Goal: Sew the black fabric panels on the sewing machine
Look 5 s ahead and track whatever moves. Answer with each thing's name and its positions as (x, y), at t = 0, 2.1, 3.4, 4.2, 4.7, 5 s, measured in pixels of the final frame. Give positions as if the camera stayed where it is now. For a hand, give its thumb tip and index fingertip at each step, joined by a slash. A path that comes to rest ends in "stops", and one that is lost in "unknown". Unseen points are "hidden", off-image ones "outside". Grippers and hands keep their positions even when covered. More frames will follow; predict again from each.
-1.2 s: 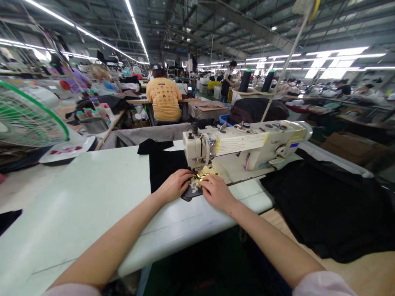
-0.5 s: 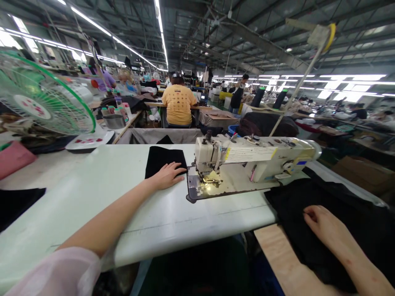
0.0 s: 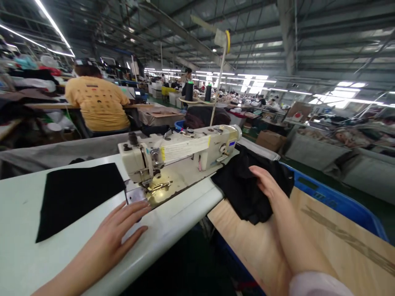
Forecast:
black fabric panel: (250, 187) (118, 277) (146, 235) (140, 241) (136, 233) (124, 259)
right hand: (246, 174)/(246, 176) (177, 250)/(180, 258) (175, 190)/(179, 196) (165, 199)/(165, 201) (165, 194)/(164, 198) (162, 201)/(160, 202)

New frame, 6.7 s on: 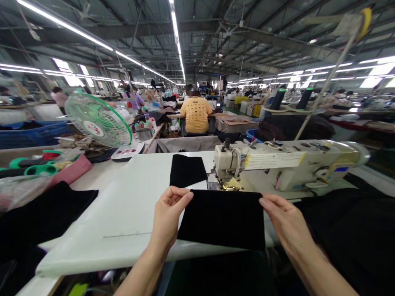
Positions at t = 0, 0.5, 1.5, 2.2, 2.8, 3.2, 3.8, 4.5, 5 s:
black fabric panel: (222, 219) (231, 215) (192, 231) (202, 217) (206, 205) (205, 196) (201, 175) (191, 179) (189, 178)
black fabric panel: (349, 234) (349, 234) (349, 234) (349, 234) (349, 234) (349, 234) (349, 234) (379, 245) (388, 249)
left hand: (190, 194)/(183, 196) (190, 201)/(178, 193) (207, 183)/(208, 182) (216, 185)/(215, 182) (224, 214)/(225, 213) (222, 227)/(230, 227) (217, 189)/(221, 190) (204, 193)/(207, 185) (210, 191)/(211, 183)
right hand: (258, 199)/(259, 198) (261, 197)/(263, 199) (227, 243)/(226, 245) (234, 241)/(230, 245) (235, 239)/(231, 242) (232, 227)/(226, 225) (226, 195)/(222, 193) (345, 218)/(348, 222) (347, 223)/(351, 228)

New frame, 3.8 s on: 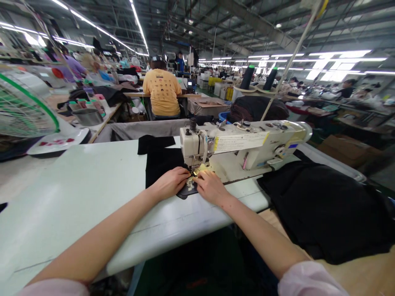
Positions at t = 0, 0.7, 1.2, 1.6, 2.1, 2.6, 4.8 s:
black fabric panel: (165, 167) (157, 172) (154, 170) (156, 167) (153, 169) (151, 152) (151, 152)
black fabric panel: (324, 207) (318, 206) (322, 208) (314, 206) (313, 207) (312, 208) (177, 242)
left hand: (188, 180)/(193, 179) (173, 186)/(176, 176) (180, 182)/(182, 174) (181, 162)/(178, 153) (188, 188)/(182, 174) (184, 193)/(186, 180) (145, 245)/(129, 262)
right hand: (198, 184)/(194, 183) (295, 189)/(296, 191) (297, 193)/(299, 196) (295, 193)/(297, 198) unknown

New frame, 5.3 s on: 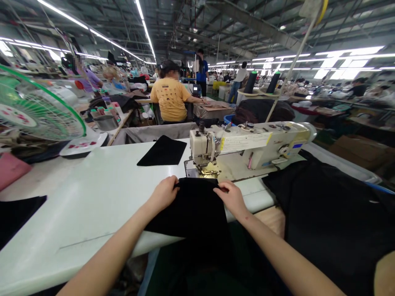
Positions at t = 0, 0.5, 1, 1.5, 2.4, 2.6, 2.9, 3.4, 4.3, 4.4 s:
black fabric panel: (193, 210) (194, 205) (198, 204) (199, 203) (205, 200) (205, 202) (173, 198) (175, 214) (180, 206) (180, 206)
left hand: (178, 188)/(177, 187) (171, 183)/(170, 184) (169, 184)/(167, 183) (169, 182)/(164, 186) (175, 185)/(160, 185) (172, 187)/(157, 189) (149, 164)/(137, 165) (190, 176)/(191, 175) (197, 172)/(195, 167) (197, 171)/(195, 167)
right hand: (215, 189)/(216, 191) (230, 183)/(226, 183) (234, 183)/(236, 182) (235, 182)/(235, 180) (239, 176)/(241, 178) (239, 177)/(242, 173) (224, 207)/(223, 202) (210, 216)/(205, 212) (215, 218)/(210, 221) (215, 218)/(211, 221)

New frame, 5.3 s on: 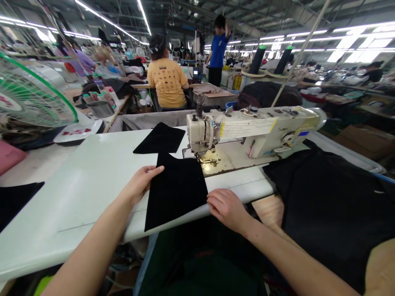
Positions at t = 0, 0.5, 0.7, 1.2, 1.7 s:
black fabric panel: (177, 191) (179, 189) (176, 184) (175, 170) (172, 154)
left hand: (167, 171)/(162, 173) (164, 180)/(157, 164) (190, 202)/(198, 188) (200, 196)/(204, 187) (196, 169)/(198, 164)
right hand: (210, 203)/(207, 206) (210, 204)/(207, 207) (212, 209)/(206, 208) (206, 189)/(202, 187) (203, 170)/(200, 169)

